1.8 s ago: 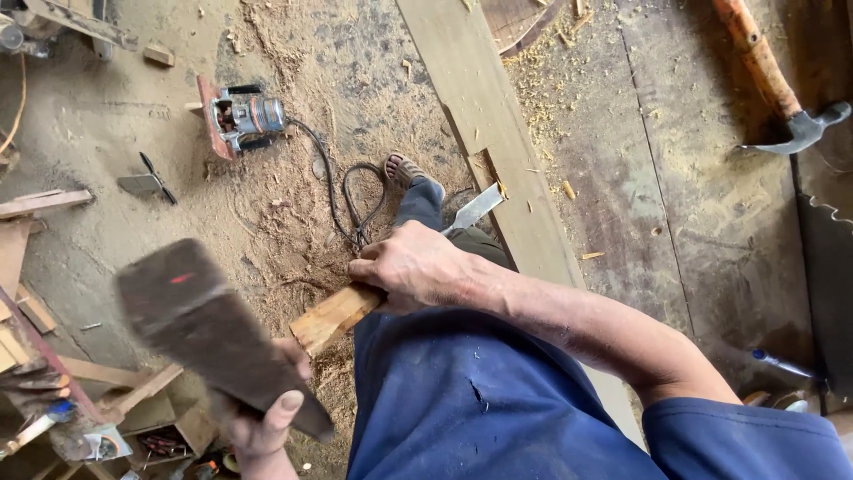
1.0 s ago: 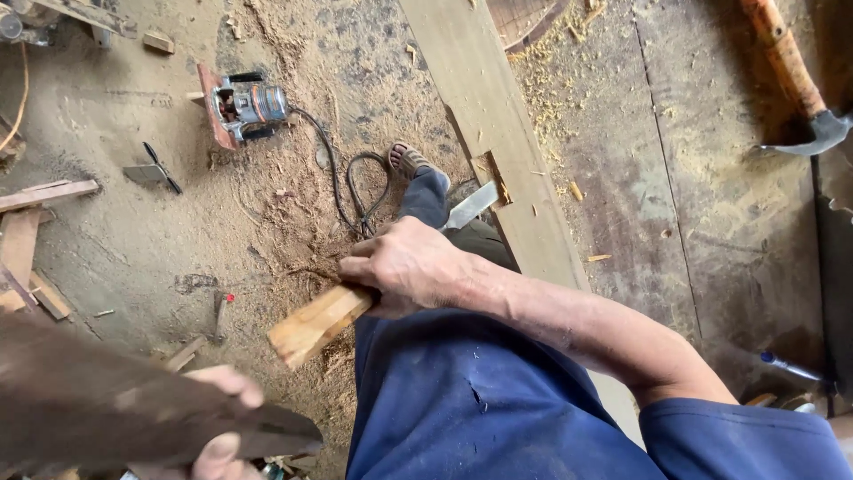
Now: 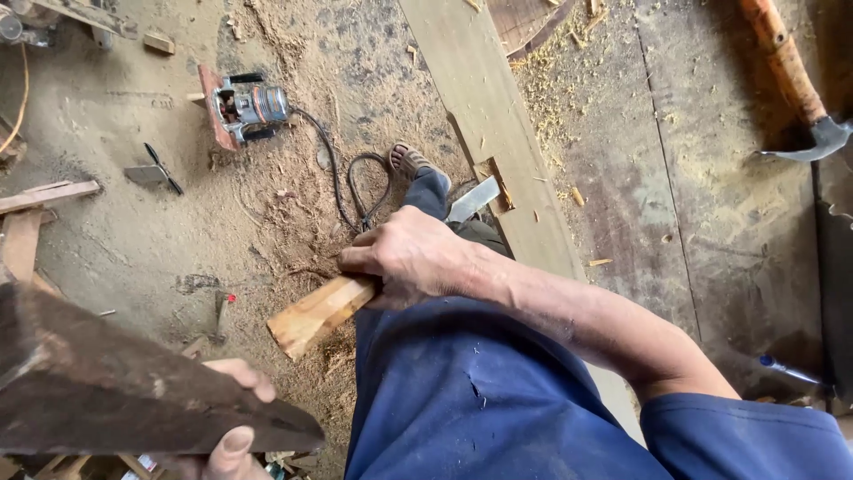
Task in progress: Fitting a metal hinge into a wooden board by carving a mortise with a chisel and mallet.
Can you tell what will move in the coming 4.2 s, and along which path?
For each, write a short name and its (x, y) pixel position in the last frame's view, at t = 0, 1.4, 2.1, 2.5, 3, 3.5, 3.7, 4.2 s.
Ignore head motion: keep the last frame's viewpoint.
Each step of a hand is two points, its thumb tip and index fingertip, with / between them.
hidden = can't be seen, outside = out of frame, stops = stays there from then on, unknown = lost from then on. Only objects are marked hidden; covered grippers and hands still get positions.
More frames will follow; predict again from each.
dark wooden block mallet: (133, 393) (195, 327) (145, 343) (186, 343) (162, 355) (378, 220) (283, 233) outside
wooden-handled chisel: (386, 260) (380, 245) (403, 255) (449, 229) (470, 224) (524, 233) (503, 116) (467, 209)
left hand: (243, 424)/(235, 388) (286, 387)/(203, 325) (251, 400)/(174, 348) (281, 401)/(208, 349) (277, 419)/(188, 357) (363, 370)/(299, 232) (335, 393)/(201, 289) (203, 355)/(262, 337)
right hand: (367, 295)/(366, 272) (360, 281)/(352, 256) (378, 284)/(373, 258) (433, 260)/(453, 232) (451, 259)/(472, 225) (502, 248)/(485, 232) (475, 154)/(466, 136) (460, 241)/(449, 229)

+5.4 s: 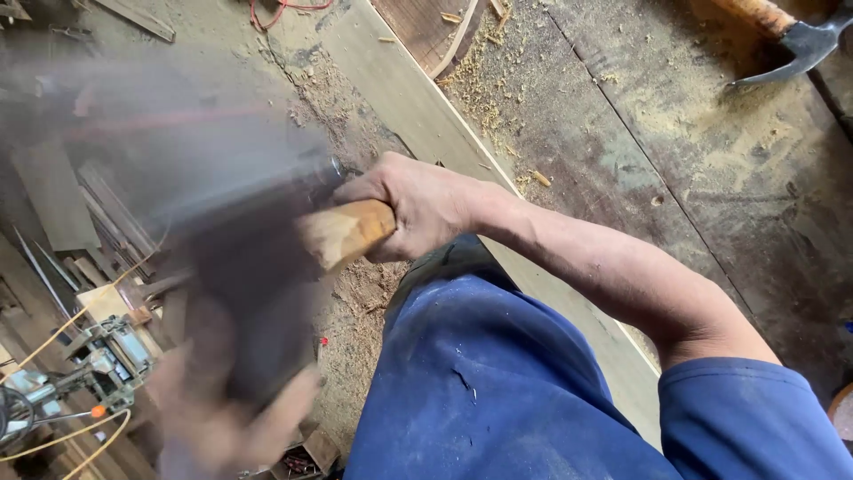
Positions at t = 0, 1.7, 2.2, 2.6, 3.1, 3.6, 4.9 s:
dark wooden block mallet: (247, 267) hidden hidden hidden (370, 260) (162, 370) (202, 333)
wooden-handled chisel: (373, 224) (388, 174) (397, 180) (394, 208) (356, 241) (326, 268) (367, 259)
right hand: (361, 235)/(376, 218) (382, 217)/(369, 204) (393, 221)/(378, 208) (391, 241)/(377, 229) (406, 259)/(402, 239) (300, 285)/(289, 260) (347, 283)/(342, 269)

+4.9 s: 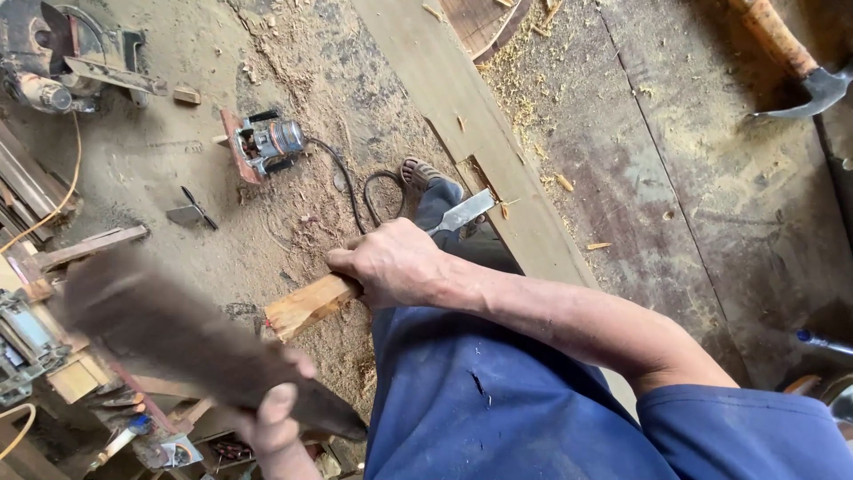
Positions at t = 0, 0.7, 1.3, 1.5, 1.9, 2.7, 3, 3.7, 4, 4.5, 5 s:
dark wooden block mallet: (200, 344) (179, 366) (249, 341) (172, 370) (221, 351) (203, 341) (204, 331) (170, 337) (60, 346) (399, 302) (243, 251)
wooden-handled chisel: (384, 260) (385, 256) (379, 254) (375, 272) (380, 261) (414, 277) (428, 279) (470, 264) (475, 249) (598, 63) (504, 282)
left hand: (280, 391)/(246, 347) (256, 409)/(235, 374) (299, 391)/(233, 346) (257, 408)/(233, 370) (286, 395)/(232, 349) (290, 394)/(223, 352) (297, 387)/(204, 329) (307, 400)/(304, 366) (275, 385)/(234, 330) (377, 414)/(353, 347) (266, 297)/(204, 227)
right hand: (360, 285)/(357, 270) (356, 287)/(350, 275) (360, 266)/(349, 260) (355, 288)/(342, 276) (355, 285)/(343, 258) (394, 270)/(398, 246) (419, 275)/(415, 249) (469, 235)/(470, 224) (477, 226)/(477, 218) (535, 42)/(547, 55) (469, 274)/(460, 254)

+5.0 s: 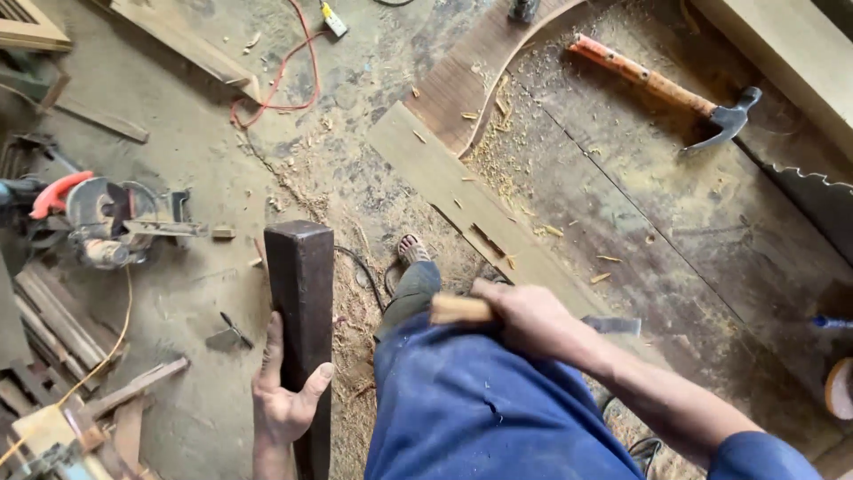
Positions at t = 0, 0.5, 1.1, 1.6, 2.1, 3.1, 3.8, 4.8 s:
dark wooden block mallet: (304, 333) (270, 233) (469, 144) (603, 164) (643, 157) (561, 113) stops
wooden-handled chisel: (526, 317) (481, 307) (645, 282) (660, 294) stops
white plastic tub of tools: hidden hidden outside outside outside outside (664, 113) (664, 113)
left hand: (327, 369)/(274, 317) (297, 267)/(274, 199) (485, 170)/(524, 131) (580, 188)/(629, 162) (527, 141)/(533, 103) (519, 134)/(513, 101) (531, 125)/(520, 96) (521, 142)/(520, 103)
right hand: (494, 316)/(483, 300) (456, 306)/(456, 256) (608, 272)/(631, 259) (773, 223)/(775, 221) (825, 24)/(827, 19) outside (705, 138)/(714, 118) (649, 88)/(654, 110)

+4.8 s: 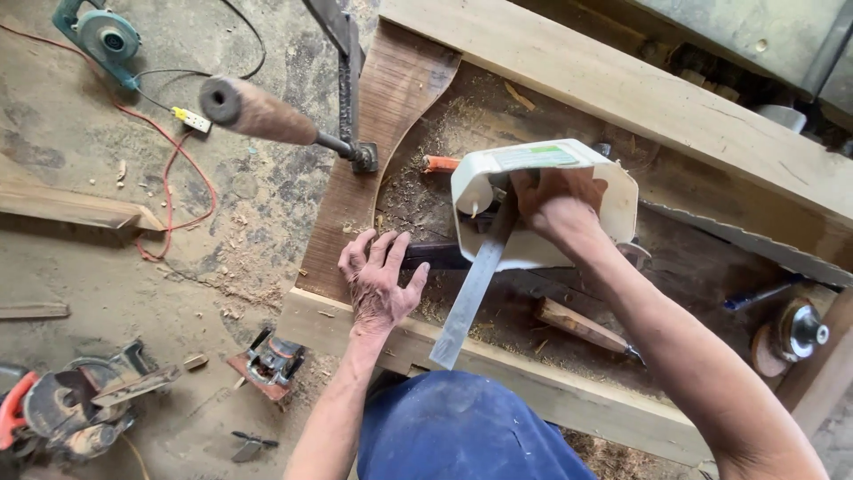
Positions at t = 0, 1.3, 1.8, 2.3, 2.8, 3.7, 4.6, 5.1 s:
small brass hinge: hidden hidden hidden (700, 377) (529, 390) (430, 378) stops
left hand: (426, 267)/(408, 238) (429, 269)/(417, 244) (502, 344)/(499, 328) (413, 323)/(398, 284) (387, 391)/(390, 380) (425, 367)/(427, 380) (433, 357)/(435, 374) (430, 372)/(429, 389)
right hand: (517, 186)/(531, 189) (532, 168)/(544, 168) (533, 185)/(541, 180) (708, 401)/(722, 405) (540, 409)/(550, 401) (452, 396)/(455, 385) (440, 395)/(444, 391) (436, 394)/(447, 388)

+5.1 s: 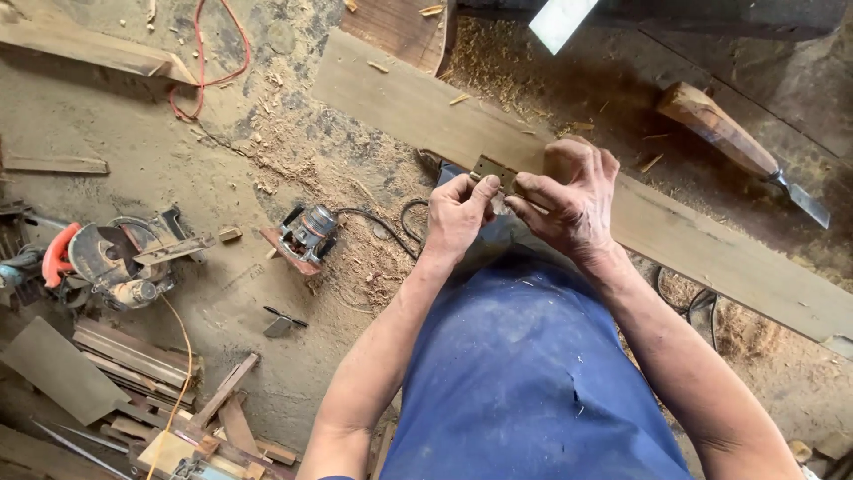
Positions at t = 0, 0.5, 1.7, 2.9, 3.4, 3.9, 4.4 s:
small brass hinge: (494, 179) (492, 179) (507, 171) (510, 187) (505, 182) (498, 174) (500, 174)
left hand: (500, 173)/(495, 199) (495, 176)/(495, 200) (557, 184)/(556, 181) (505, 182)/(501, 211) (503, 182)/(501, 208) (497, 174)/(499, 201) (495, 173)/(495, 195)
right hand: (507, 195)/(524, 186) (512, 193)/(520, 181) (551, 187)/(555, 176) (538, 198)/(533, 191) (537, 187)/(534, 170) (555, 188)/(552, 177) (558, 201)/(535, 192)

